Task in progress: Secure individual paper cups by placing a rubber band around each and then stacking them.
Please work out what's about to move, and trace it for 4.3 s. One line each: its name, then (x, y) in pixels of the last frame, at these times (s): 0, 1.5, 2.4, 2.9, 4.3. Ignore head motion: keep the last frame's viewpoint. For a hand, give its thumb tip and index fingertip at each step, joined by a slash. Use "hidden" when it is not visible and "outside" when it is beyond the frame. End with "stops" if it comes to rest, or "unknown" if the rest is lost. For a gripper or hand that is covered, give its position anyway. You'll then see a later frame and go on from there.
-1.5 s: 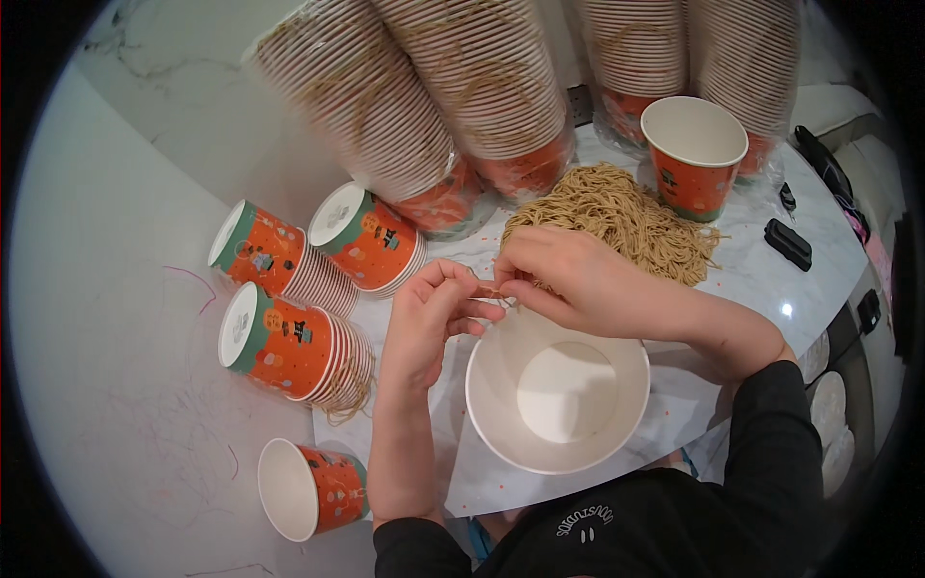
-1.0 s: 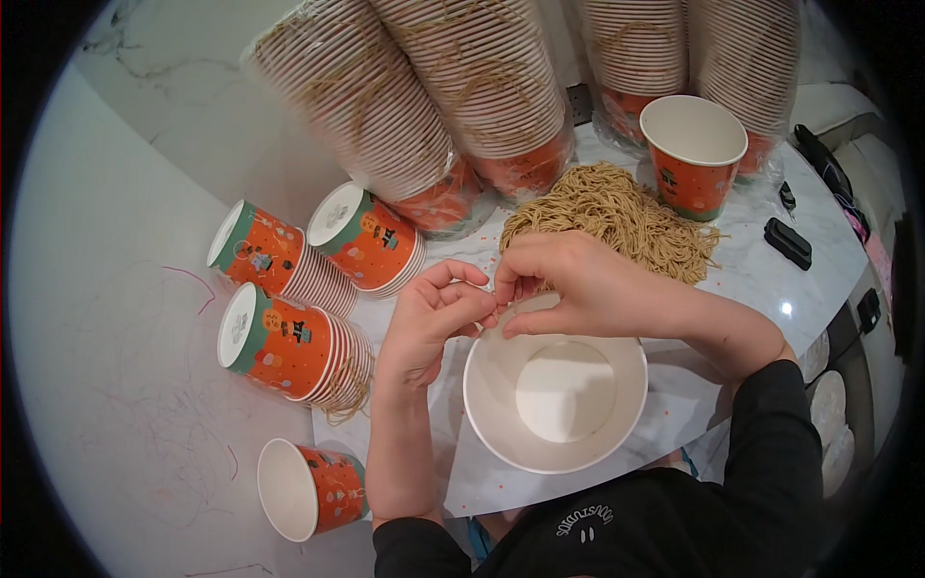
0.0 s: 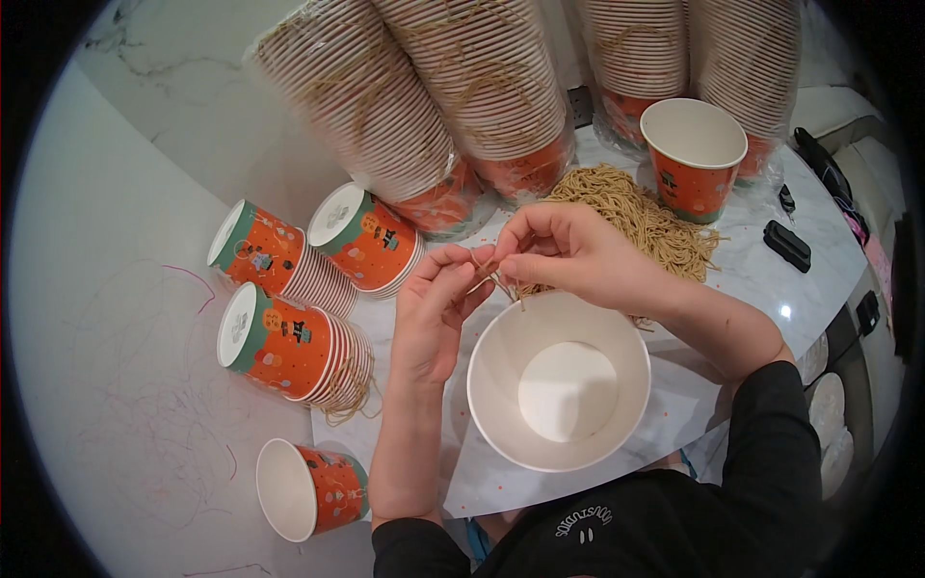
left hand: (467, 269)/(463, 256) (484, 291)/(481, 270) (487, 279)/(480, 271) (487, 282)/(485, 265) (480, 278)/(478, 271)
right hand: (505, 269)/(500, 262) (520, 308)/(513, 280) (510, 303)/(518, 286) (518, 285)/(516, 267) (519, 301)/(519, 281)

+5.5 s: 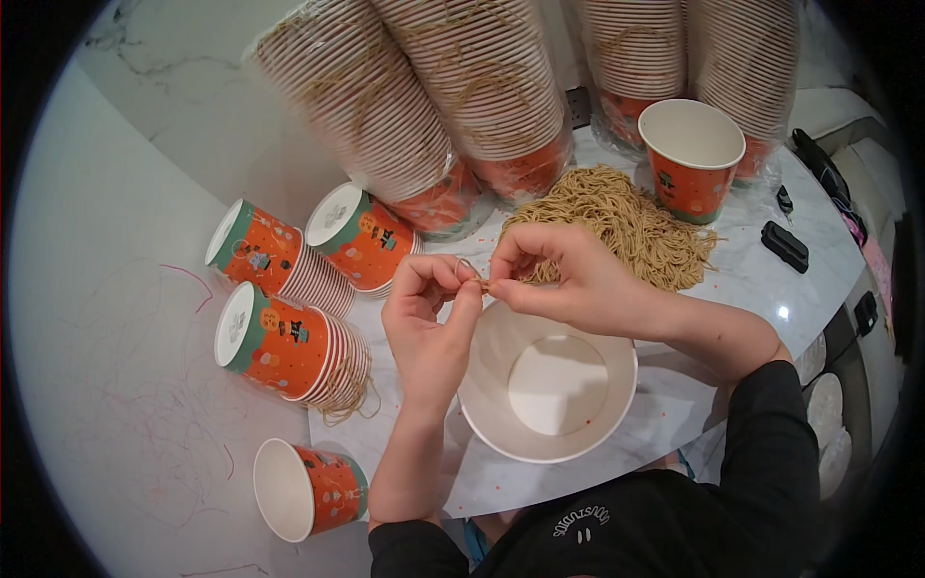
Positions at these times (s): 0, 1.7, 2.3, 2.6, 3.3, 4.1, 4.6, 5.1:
orange Halloween paper cup: (548, 376) (560, 393) (556, 393) (556, 394) (549, 397) (525, 410) (570, 396) (567, 395)
piece of tan twine: (480, 280) (489, 285) (480, 287) (480, 287) (477, 288) (497, 285) (414, 274) (355, 329)
left hand: (479, 285)/(455, 281) (480, 296)/(478, 291) (466, 286)/(461, 286) (464, 290)/(460, 285) (459, 285)/(454, 278) (477, 299)/(455, 284) (328, 282)/(302, 295) (319, 284)/(300, 289)
right hand: (500, 294)/(505, 287) (498, 281)/(500, 291) (501, 293)/(500, 284) (504, 293)/(505, 284) (508, 295)/(512, 285) (509, 314)/(498, 296) (530, 315)/(528, 309) (550, 327)/(533, 304)

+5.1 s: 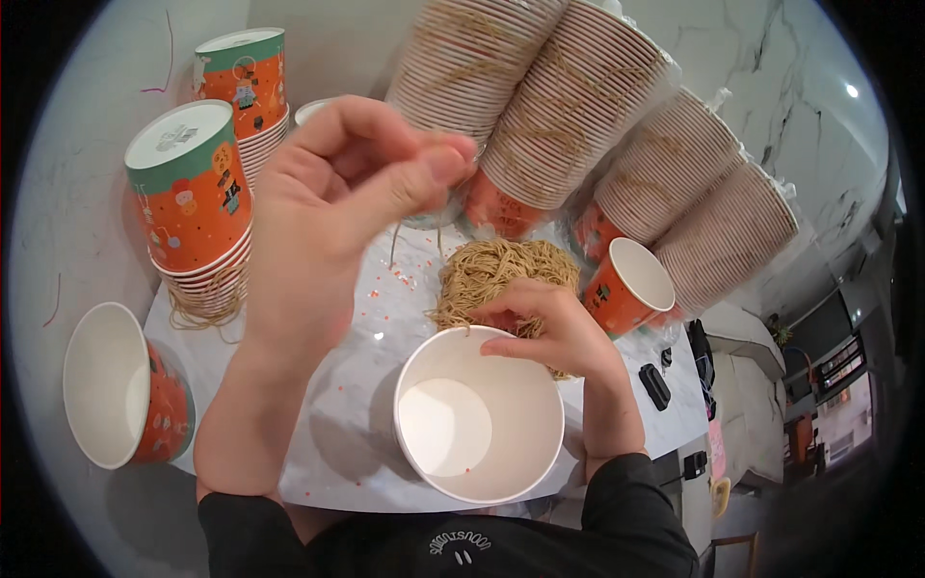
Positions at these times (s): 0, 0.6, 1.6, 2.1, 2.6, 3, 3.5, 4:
orange Halloween paper cup: (478, 415) (482, 415) (489, 420) (480, 402) (488, 360) (536, 328) (532, 318) (524, 402)
piece of tan twine: (438, 238) (546, 298) (532, 325) (536, 320) (509, 328) (563, 283) (550, 291) (545, 252)
left hand: (441, 166)/(413, 151) (483, 325)/(489, 321) (528, 329)/(522, 318) (455, 532)/(511, 473) (498, 393)/(528, 372) (523, 333)/(546, 290) (530, 329)/(545, 260) (516, 364)/(521, 231)
right hand: (492, 348)/(485, 322) (618, 249)/(600, 244) (544, 329)/(540, 311) (613, 335)/(619, 319) (655, 495)/(655, 483) (588, 336)/(596, 330) (611, 425)/(617, 424) (577, 333)/(582, 322)

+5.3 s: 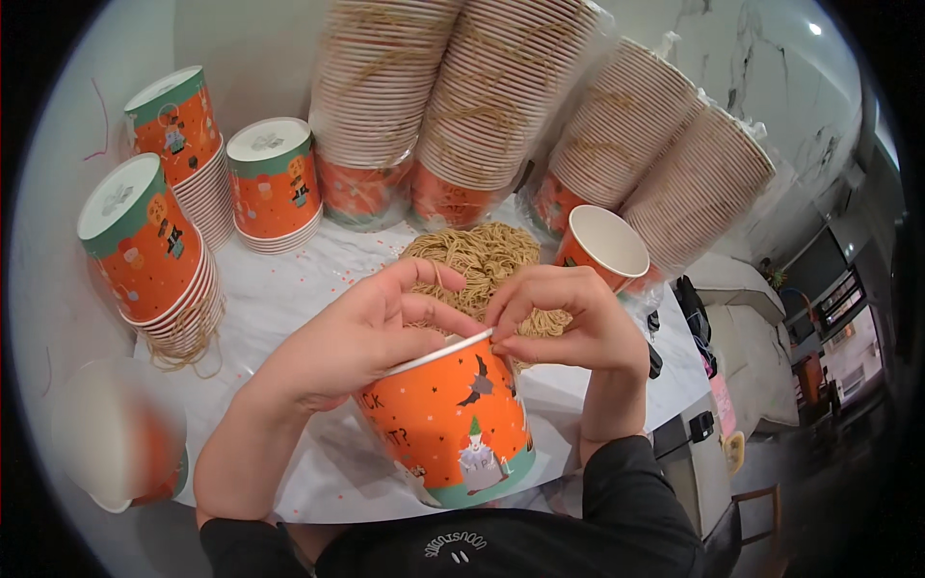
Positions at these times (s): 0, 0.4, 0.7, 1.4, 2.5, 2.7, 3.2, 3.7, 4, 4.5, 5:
orange Halloween paper cup: (451, 415) (446, 428) (449, 438) (441, 388) (410, 351) (414, 355) (461, 388) (436, 420) (425, 413) (452, 409) (445, 403)
piece of tan twine: (438, 283) (448, 310) (459, 318) (454, 307) (407, 265) (381, 372) (414, 441) (391, 451) (355, 435) (386, 449) (383, 440)
left hand: (444, 340)/(461, 283) (463, 374)/(467, 334) (470, 384)/(467, 341) (457, 363)/(451, 325) (456, 348)/(432, 278) (418, 303)/(412, 281) (438, 345)/(430, 324) (429, 335)/(417, 333) (437, 308)/(424, 313) (414, 318)/(407, 324) (406, 305)/(400, 302)
right hand: (507, 351)/(507, 340) (503, 381)/(503, 367) (508, 392)/(507, 377) (498, 337)/(500, 322) (460, 338)/(456, 319) (462, 315)/(460, 298) (486, 303)/(484, 289) (457, 325)/(446, 312) (441, 325)/(441, 310) (443, 327)/(439, 316) (456, 315)/(447, 302)

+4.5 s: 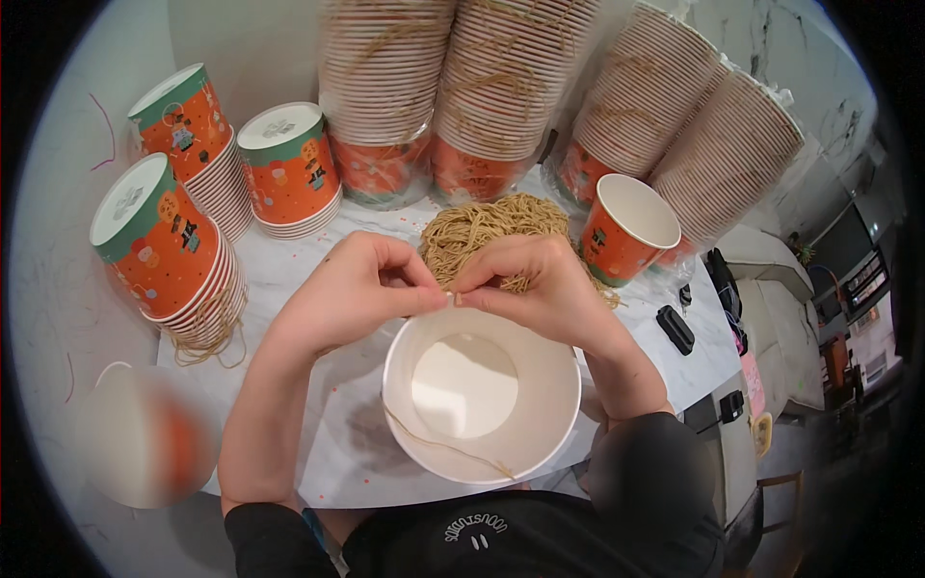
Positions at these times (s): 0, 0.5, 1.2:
left hand: (439, 296)/(432, 303) (431, 284)/(424, 280) (431, 291)/(428, 286)
right hand: (469, 305)/(465, 294) (483, 292)/(473, 279) (458, 329)/(455, 312)

